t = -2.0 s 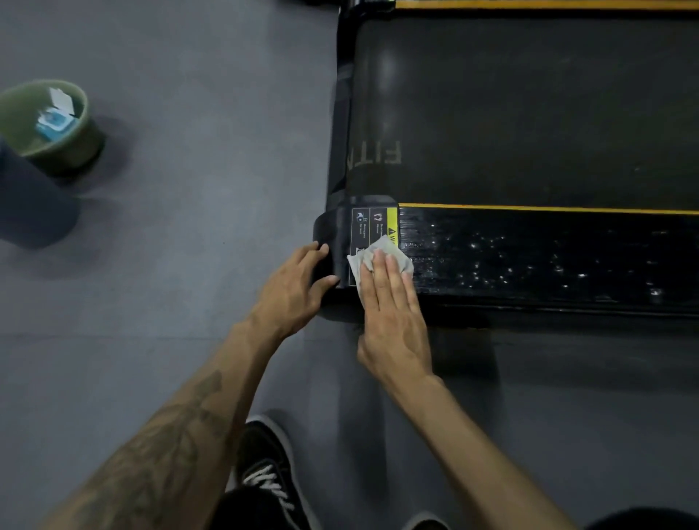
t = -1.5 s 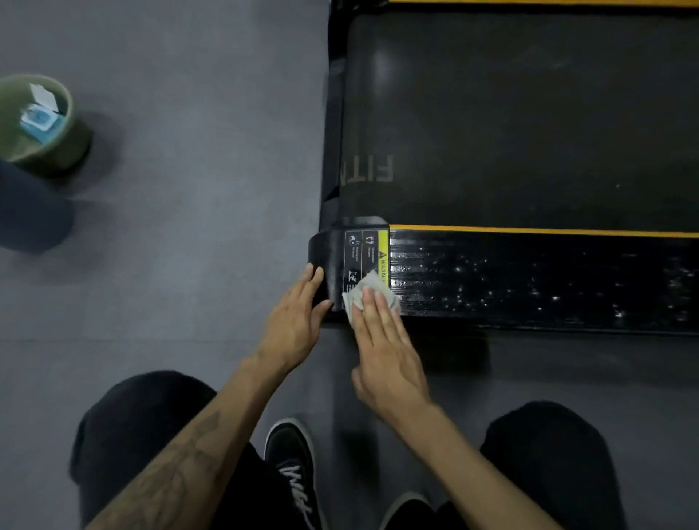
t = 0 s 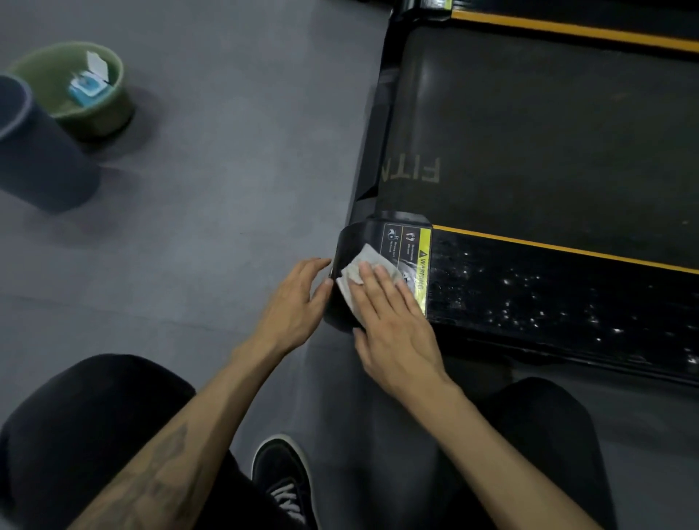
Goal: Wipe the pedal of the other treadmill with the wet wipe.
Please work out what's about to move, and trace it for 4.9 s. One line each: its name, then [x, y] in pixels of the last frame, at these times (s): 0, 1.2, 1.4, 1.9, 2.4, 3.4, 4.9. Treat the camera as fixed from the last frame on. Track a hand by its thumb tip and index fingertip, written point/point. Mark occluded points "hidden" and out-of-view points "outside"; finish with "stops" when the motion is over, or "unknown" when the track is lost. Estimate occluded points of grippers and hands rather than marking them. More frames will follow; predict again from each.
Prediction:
white wet wipe: [368, 278] [351, 270] [343, 253] [349, 231] [360, 230] [418, 237] [455, 252]
left hand: [329, 279]/[329, 259] [313, 279]/[315, 260] [315, 282]/[312, 257] [342, 307]/[331, 265] [344, 300]/[340, 262] [367, 283]/[367, 253] [409, 261]/[411, 235]
right hand: [362, 329]/[362, 273] [340, 310]/[342, 281] [320, 276]/[320, 247] [329, 255]/[327, 229] [350, 240]/[348, 223] [404, 245]/[419, 212] [441, 269]/[456, 236]

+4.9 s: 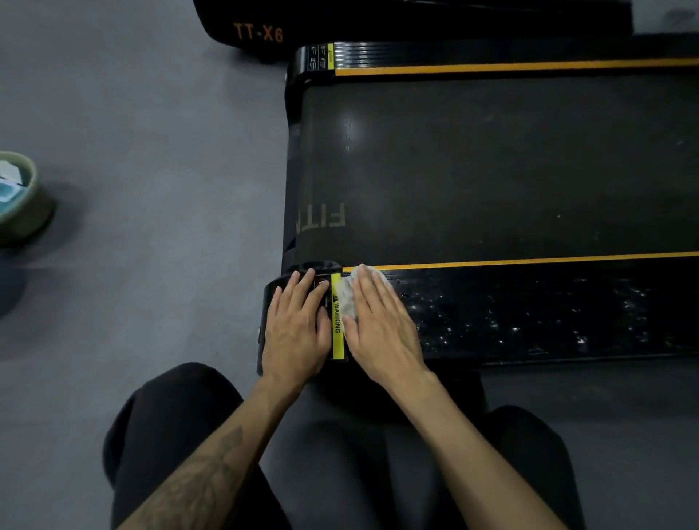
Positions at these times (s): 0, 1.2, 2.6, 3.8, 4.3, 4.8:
white wet wipe: [362, 291] [366, 297] [370, 319] [362, 331] [360, 330] [366, 331]
right hand: [351, 310]/[361, 275] [354, 318]/[365, 286] [345, 345]/[354, 309] [344, 359]/[355, 320] [338, 364]/[350, 320] [346, 363]/[361, 318]

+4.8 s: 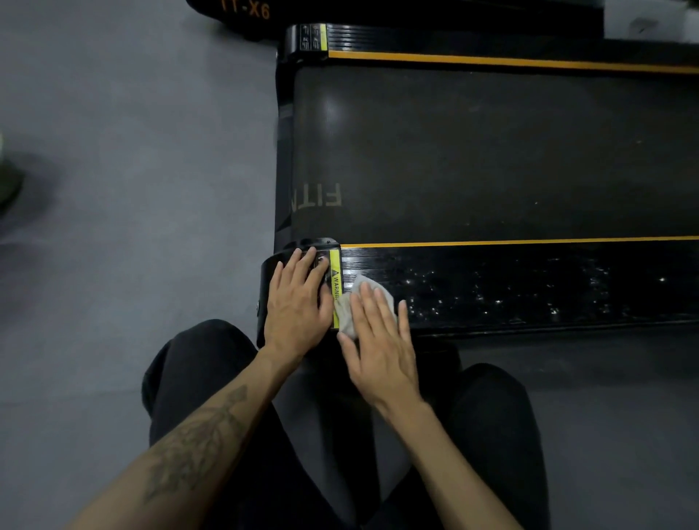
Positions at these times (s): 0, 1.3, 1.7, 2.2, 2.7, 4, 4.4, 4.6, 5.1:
white wet wipe: [365, 303] [387, 315] [386, 315] [389, 318] [383, 314] [385, 296] [385, 293] [395, 297] [384, 297]
left hand: [322, 285]/[320, 260] [335, 284]/[328, 272] [334, 285]/[330, 267] [339, 287]/[338, 262] [347, 286]/[338, 267] [345, 284]/[341, 261] stops
right hand: [345, 332]/[360, 291] [368, 351]/[383, 306] [368, 351]/[380, 309] [363, 357]/[381, 315] [365, 349]/[370, 305] [370, 322]/[373, 287] [370, 320]/[373, 286] [372, 325]/[384, 289] [376, 336]/[367, 291]

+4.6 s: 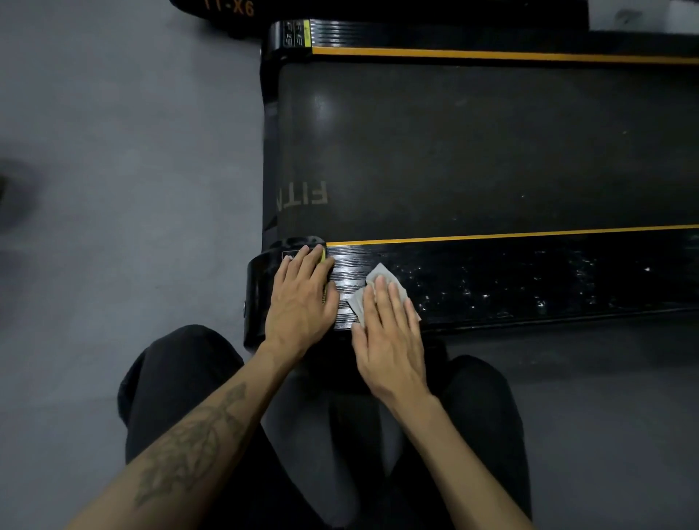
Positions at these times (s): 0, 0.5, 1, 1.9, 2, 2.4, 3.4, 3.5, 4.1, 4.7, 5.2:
white wet wipe: [381, 294] [371, 294] [369, 283] [372, 277] [382, 280] [379, 275] [370, 268] [364, 263] [379, 264] [363, 258] [371, 256]
right hand: [359, 323]/[371, 286] [363, 334]/[353, 289] [359, 310]/[358, 275] [359, 301]/[361, 271] [366, 303]/[373, 272] [362, 297]/[370, 266] [352, 291]/[359, 260] [352, 286]/[355, 255] [358, 283]/[368, 256] [346, 272]/[342, 245] [356, 266]/[359, 244]

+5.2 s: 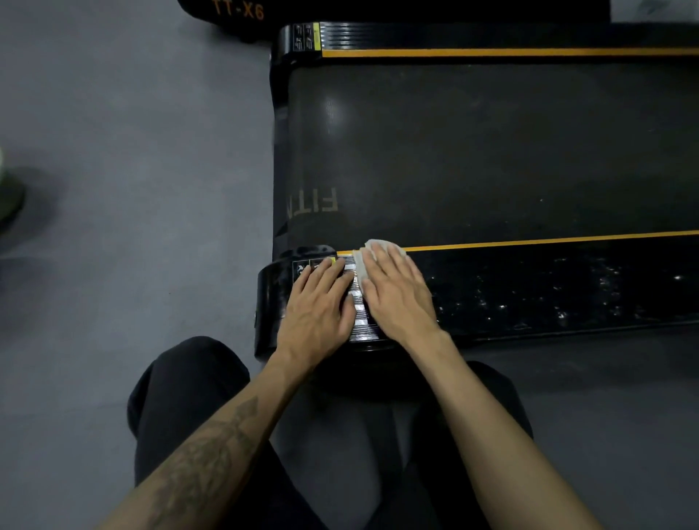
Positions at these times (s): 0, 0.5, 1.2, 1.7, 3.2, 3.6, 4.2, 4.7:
white wet wipe: [382, 266] [401, 268] [400, 277] [403, 274] [411, 297] [414, 301] [417, 301] [419, 309]
left hand: [347, 296]/[346, 273] [353, 299]/[351, 276] [358, 295]/[356, 283] [361, 296]/[361, 273] [366, 298]/[364, 272] stops
right hand: [368, 277]/[370, 252] [385, 280]/[391, 249] [381, 296]/[387, 269] [385, 296]/[393, 265] [385, 315]/[399, 285] [387, 319]/[401, 290] [403, 315]/[412, 287] [399, 330]/[413, 297]

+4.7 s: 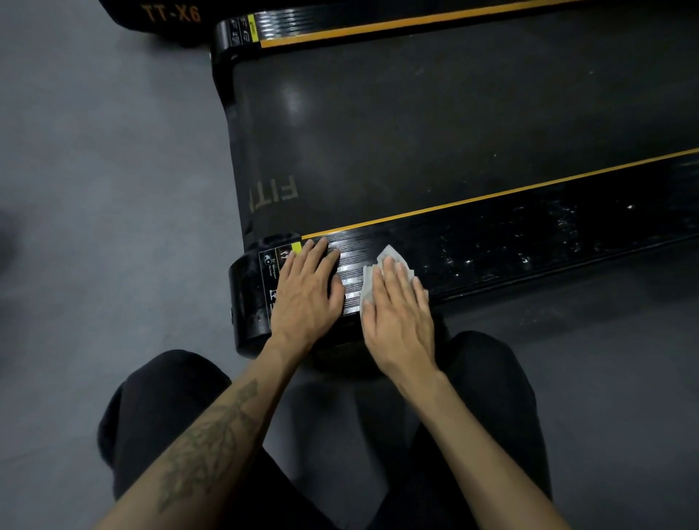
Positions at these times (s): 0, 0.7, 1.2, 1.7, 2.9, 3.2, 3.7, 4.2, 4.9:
white wet wipe: [388, 276] [390, 276] [400, 284] [402, 293] [426, 287] [434, 283] [425, 277] [414, 273] [429, 274]
left hand: [335, 275]/[332, 250] [338, 276]/[334, 250] [345, 278]/[339, 250] [345, 277]/[340, 250] [370, 266]/[361, 238] [372, 266]/[360, 238] [378, 259]/[359, 234] [381, 257]/[361, 239] [378, 260]/[363, 239]
right hand: [371, 300]/[381, 266] [376, 293]/[385, 263] [382, 309]/[393, 273] [378, 324]/[393, 285] [399, 317]/[416, 279] [411, 314]/[427, 275] [400, 308]/[412, 272] [399, 298]/[398, 270] [408, 297]/[420, 266]

